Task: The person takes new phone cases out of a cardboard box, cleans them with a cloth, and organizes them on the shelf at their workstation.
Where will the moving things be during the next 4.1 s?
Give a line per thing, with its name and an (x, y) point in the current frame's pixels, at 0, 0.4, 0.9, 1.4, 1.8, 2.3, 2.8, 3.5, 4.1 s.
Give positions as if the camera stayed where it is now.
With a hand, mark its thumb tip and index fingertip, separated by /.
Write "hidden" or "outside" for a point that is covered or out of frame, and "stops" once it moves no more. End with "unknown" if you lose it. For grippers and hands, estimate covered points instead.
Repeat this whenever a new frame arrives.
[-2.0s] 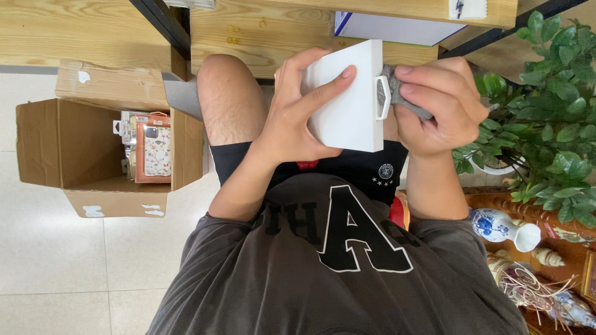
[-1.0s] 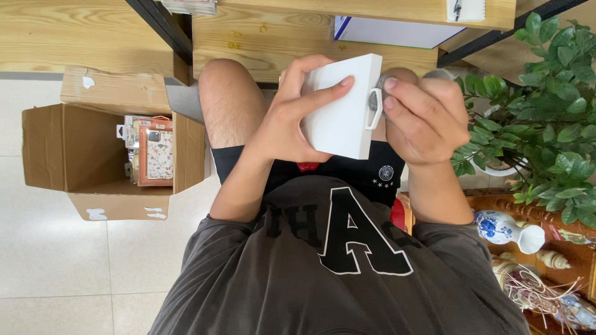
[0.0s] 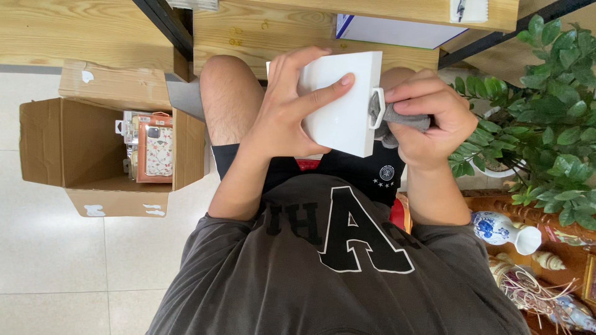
brown phone case in white retail box: (331, 100) (325, 97) (320, 95) (315, 92) (320, 89) (301, 72) (319, 73) (320, 69) (310, 114)
gray cleaning cloth: (399, 117) (400, 113) (391, 117) (390, 119) (400, 103) (366, 74) (401, 81) (371, 102) (347, 46)
left hand: (349, 133)/(349, 83) (349, 124)/(348, 77) (349, 125)/(342, 75) (348, 119)/(338, 75) (349, 120)/(333, 71) (340, 89)/(336, 55) (342, 107)/(319, 54) (333, 135)/(316, 44) (294, 105)/(328, 80)
right hand: (383, 111)/(399, 113) (388, 108)/(423, 92) (381, 114)/(406, 98) (377, 112)/(398, 102) (420, 89)/(432, 80) (363, 86)/(365, 72) (426, 71)/(411, 62) (403, 87)/(387, 79) (310, 110)/(305, 67)

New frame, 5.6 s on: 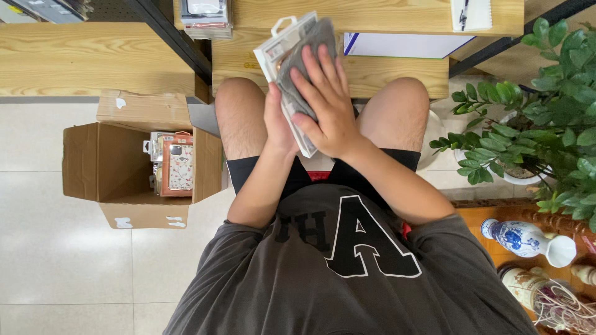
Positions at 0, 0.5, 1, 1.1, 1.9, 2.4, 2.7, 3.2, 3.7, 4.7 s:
brown phone case in white retail box: (293, 82) (256, 71) (294, 69) (291, 68) (284, 86) (301, 86) (316, 108) (314, 91) (278, 82) (300, 102)
gray cleaning cloth: (309, 70) (328, 115) (337, 114) (324, 129) (374, 93) (384, 81) (322, 65) (308, 92) (301, 132) (318, 76)
left hand: (272, 88)/(300, 63) (213, 80)/(262, 29) (288, 81)/(255, 50) (291, 91)/(248, 45) (252, 100)/(308, 54) (282, 97)/(318, 59) (307, 105)/(326, 93) (281, 89)/(312, 75) (237, 68)/(296, 51) (265, 91)/(307, 69)
right hand: (293, 118)/(294, 74) (340, 115)/(332, 111) (334, 125)/(344, 101) (325, 144)/(327, 116) (410, 92)/(387, 76) (408, 90)/(408, 82) (318, 129)/(310, 77) (287, 143)/(284, 99) (292, 162)/(282, 149) (311, 116)/(310, 71)

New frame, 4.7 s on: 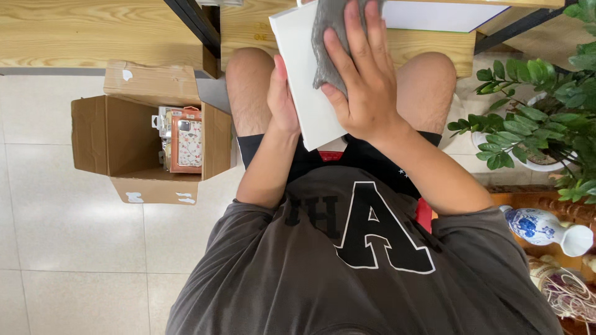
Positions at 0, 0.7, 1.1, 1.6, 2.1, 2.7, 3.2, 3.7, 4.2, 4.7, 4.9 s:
brown phone case in white retail box: (315, 74) (293, 59) (327, 104) (316, 68) (286, 54) (279, 59) (295, 57) (337, 87) (313, 51) stops
gray cleaning cloth: (337, 45) (370, 108) (337, 56) (345, 62) (373, 79) (338, 80) (331, 93) (348, 33) (325, 91) (350, 62) (324, 33)
left hand: (277, 61)/(324, 38) (245, 41)/(283, 22) (307, 79)/(329, 55) (288, 66)/(327, 45) (234, 49)/(266, 25) (227, 63)/(275, 21) (266, 71)/(298, 37) (330, 89)/(345, 43) (297, 67)/(291, 8) (315, 54)/(290, 8) (320, 59)/(300, 14)
right hand: (327, 90)/(329, 38) (395, 107)/(383, 100) (309, 126)/(289, 69) (340, 100)/(349, 57) (398, 80)/(386, 71) (331, 113)/(338, 86) (332, 111)/(332, 77) (348, 55)/(354, 3) (319, 117)/(323, 81) (366, 79)/(374, 55) (334, 61)/(327, 32)

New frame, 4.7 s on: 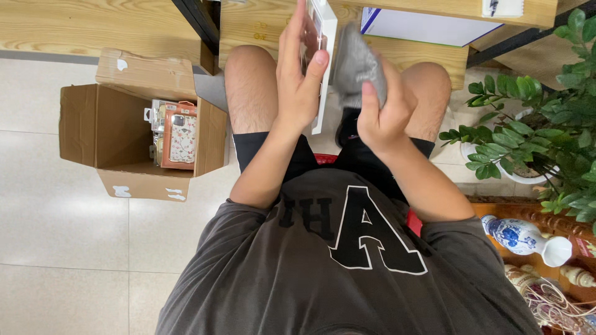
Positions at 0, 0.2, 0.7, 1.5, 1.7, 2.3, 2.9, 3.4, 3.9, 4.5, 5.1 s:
brown phone case in white retail box: (322, 51) (323, 55) (319, 55) (304, 66) (318, 81) (288, 60) (319, 91) (314, 61) (293, 67) (302, 67) (339, 53)
gray cleaning cloth: (357, 67) (334, 36) (330, 81) (404, 50) (363, 33) (356, 109) (336, 55) (328, 108) (362, 106) (373, 125) (369, 131)
left hand: (323, 56)/(301, 9) (328, 62)/(311, 16) (316, 60)/(304, 14) (258, 44)/(323, 15) (265, 65)/(314, 41) (230, 38)/(299, 8) (292, 57)/(324, 40) (270, 34)/(329, 25) (237, 37)/(307, 12) (253, 42)/(323, 21) (267, 51)/(301, 18)
right hand: (372, 85)/(380, 61) (342, 64)/(338, 35) (330, 101)/(326, 79) (412, 74)/(408, 43) (360, 63)/(376, 17) (376, 103)/(364, 103) (303, 118)/(302, 50) (322, 132)/(301, 123) (369, 113)/(375, 89) (376, 133)/(371, 116) (386, 119)/(381, 102)

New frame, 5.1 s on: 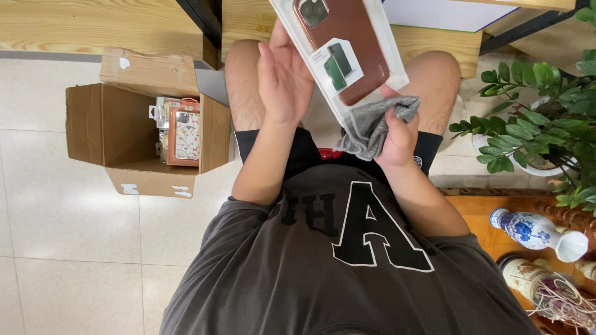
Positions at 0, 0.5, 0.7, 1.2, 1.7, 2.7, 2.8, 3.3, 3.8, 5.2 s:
brown phone case in white retail box: (339, 45) (302, 55) (301, 56) (342, 78) (328, 45) outside outside outside outside outside
gray cleaning cloth: (372, 126) (377, 126) (388, 110) (363, 53) (335, 103) hidden hidden hidden hidden hidden
left hand: (262, 46)/(297, 10) (249, 63)/(322, 15) (248, 55)/(333, 19) (325, 73)/(362, 75) (283, 35)/(324, 22) outside outside outside outside (283, 1)/outside
right hand: (390, 113)/(386, 95) (411, 113)/(371, 105) (421, 102)/(394, 85) (348, 132)/(348, 41) (315, 146)/(300, 118) outside outside (327, 54)/(329, 64) (323, 62)/(324, 66) (352, 41)/(349, 30)

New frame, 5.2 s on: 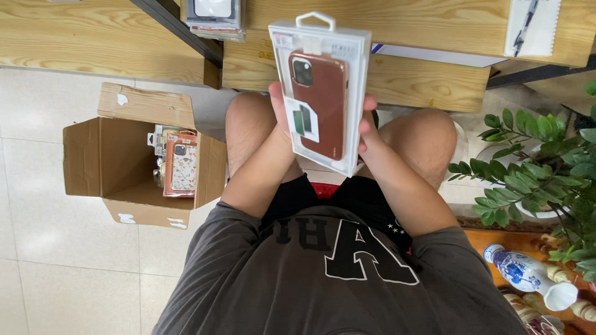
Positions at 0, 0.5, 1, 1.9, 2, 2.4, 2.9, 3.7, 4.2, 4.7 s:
brown phone case in white retail box: (319, 98) (349, 107) (350, 72) (365, 14) (363, 11) (364, 14) (372, 18) (362, 22) stops
gray cleaning cloth: hidden hidden hidden (409, 64) (404, 64) (400, 67) (384, 74) (351, 75) (364, 72) (365, 82)
left hand: (273, 91)/(348, 82) (300, 128)/(342, 100) (313, 59)/(341, 73) (356, 4)/outside (364, 8)/outside (361, 56)/outside (356, 51)/outside (345, 57)/(335, 61) (331, 66)/(347, 36) (335, 66)/(347, 40)
right hand: (344, 116)/(340, 113) (381, 116)/(328, 102) (389, 79)/(330, 59) (427, 78)/(438, 53) (424, 78)/(433, 53) (420, 79)/(427, 53) (405, 79)/(405, 55) (374, 73)/(377, 71) (381, 73)/(378, 63) (384, 80)/(379, 70)

